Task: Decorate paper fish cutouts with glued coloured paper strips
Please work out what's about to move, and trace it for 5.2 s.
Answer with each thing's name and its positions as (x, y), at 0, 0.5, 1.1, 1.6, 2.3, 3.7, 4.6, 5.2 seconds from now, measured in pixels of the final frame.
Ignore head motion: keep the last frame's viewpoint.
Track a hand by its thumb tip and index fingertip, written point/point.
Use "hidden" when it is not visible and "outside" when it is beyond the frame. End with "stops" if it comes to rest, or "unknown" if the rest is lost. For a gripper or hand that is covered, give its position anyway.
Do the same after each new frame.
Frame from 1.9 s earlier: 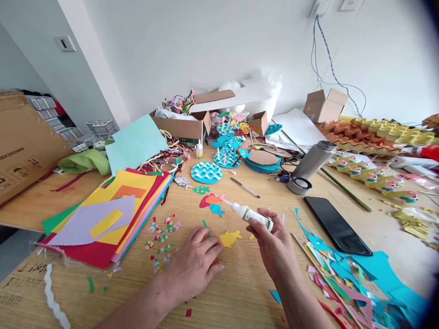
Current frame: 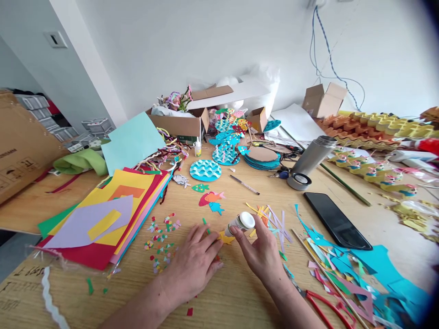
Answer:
right hand: (233, 227)/(237, 227) (232, 228)/(235, 227) (232, 228)/(237, 230) (232, 229)/(238, 231) (236, 224)/(243, 225) (230, 226)/(236, 229) (231, 228)/(238, 231) (238, 224)/(247, 229)

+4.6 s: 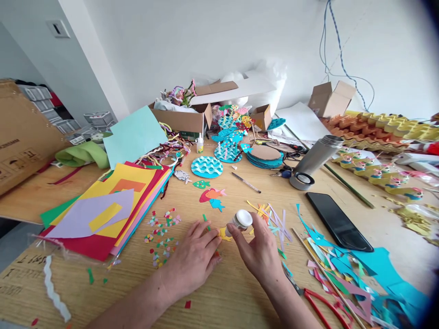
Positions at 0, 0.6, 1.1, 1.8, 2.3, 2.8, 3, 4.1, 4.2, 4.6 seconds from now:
white glue bottle: (240, 221) (249, 218) (240, 220) (239, 216) (241, 215) (246, 215) (244, 215) (250, 217) (247, 217) (240, 219)
right hand: (232, 224)/(238, 228) (239, 220)/(247, 226) (234, 223)/(241, 225) (231, 218)/(239, 222) (231, 216)/(239, 222) (236, 215)/(247, 223) (237, 217)/(246, 224) (238, 218)/(248, 224) (237, 219)/(247, 225) (232, 222)/(241, 227)

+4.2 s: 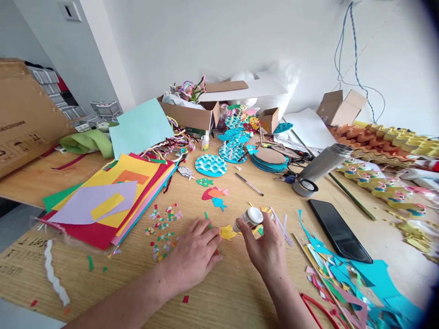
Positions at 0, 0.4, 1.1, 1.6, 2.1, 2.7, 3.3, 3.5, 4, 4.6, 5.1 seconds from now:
white glue bottle: (251, 218) (244, 220) (239, 221) (241, 218) (252, 216) (252, 217) (249, 217) (250, 215) (251, 219) (251, 220) (248, 220)
right hand: (241, 219)/(249, 226) (236, 222)/(244, 228) (231, 225)/(239, 229) (230, 220)/(237, 224) (243, 216)/(252, 224) (242, 216)/(250, 224) (238, 216)/(246, 222) (240, 216)/(248, 223) (241, 218)/(249, 225) (240, 221)/(247, 225) (238, 222)/(245, 227)

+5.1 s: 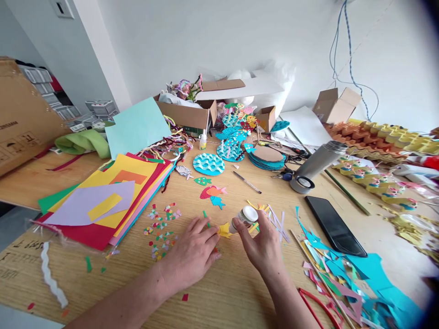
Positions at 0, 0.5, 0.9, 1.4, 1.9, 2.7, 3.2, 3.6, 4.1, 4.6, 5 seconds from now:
white glue bottle: (246, 218) (276, 214) (292, 193) (277, 190) (281, 193) stops
clear pen with black tip: (247, 182) (247, 182) (247, 182) (247, 182) (247, 182) (246, 180) (270, 188) (265, 214) (258, 255) (259, 257) (255, 251)
right hand: (237, 220)/(244, 225) (272, 213)/(278, 210) (292, 196)/(299, 195) (279, 197)/(283, 190) (351, 261)/(350, 268) (246, 180)/(255, 186) (268, 181)/(263, 178) unknown

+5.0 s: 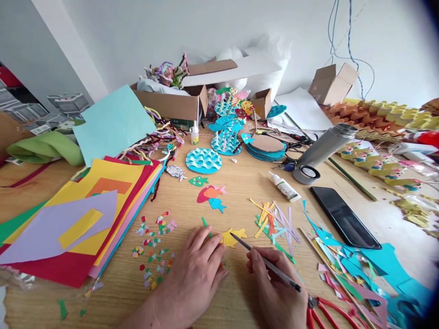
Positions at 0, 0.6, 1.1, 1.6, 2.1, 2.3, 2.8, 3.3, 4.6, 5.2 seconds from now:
clear pen with black tip: (265, 261) (262, 260) (261, 259) (261, 260) (261, 259) (261, 259) (265, 259) (277, 276) (270, 279) (273, 278)
right hand: (252, 254)/(251, 254) (248, 254)/(247, 253) (249, 253)/(247, 253) (248, 254)/(247, 253) (249, 254)/(248, 253) (249, 255)/(248, 253) (252, 254)/(251, 254) (263, 264)/(262, 268) (255, 269)/(255, 272) (258, 268)/(258, 271)

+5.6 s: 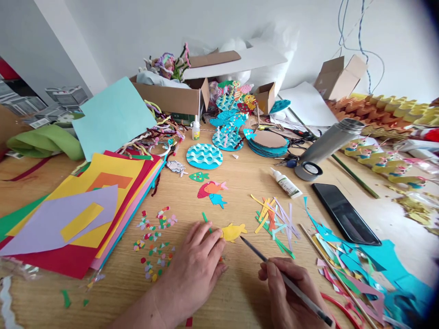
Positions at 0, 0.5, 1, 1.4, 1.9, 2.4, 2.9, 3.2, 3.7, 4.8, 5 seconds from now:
clear pen with black tip: (285, 280) (282, 222) (268, 228) (268, 234) (264, 232) stops
right hand: (267, 263)/(268, 265) (275, 230)/(265, 218) (259, 222)/(255, 219) (251, 225)/(251, 230) (247, 223)/(246, 230) (245, 223)/(244, 230) (244, 223)/(243, 230) (245, 223)/(244, 231) stops

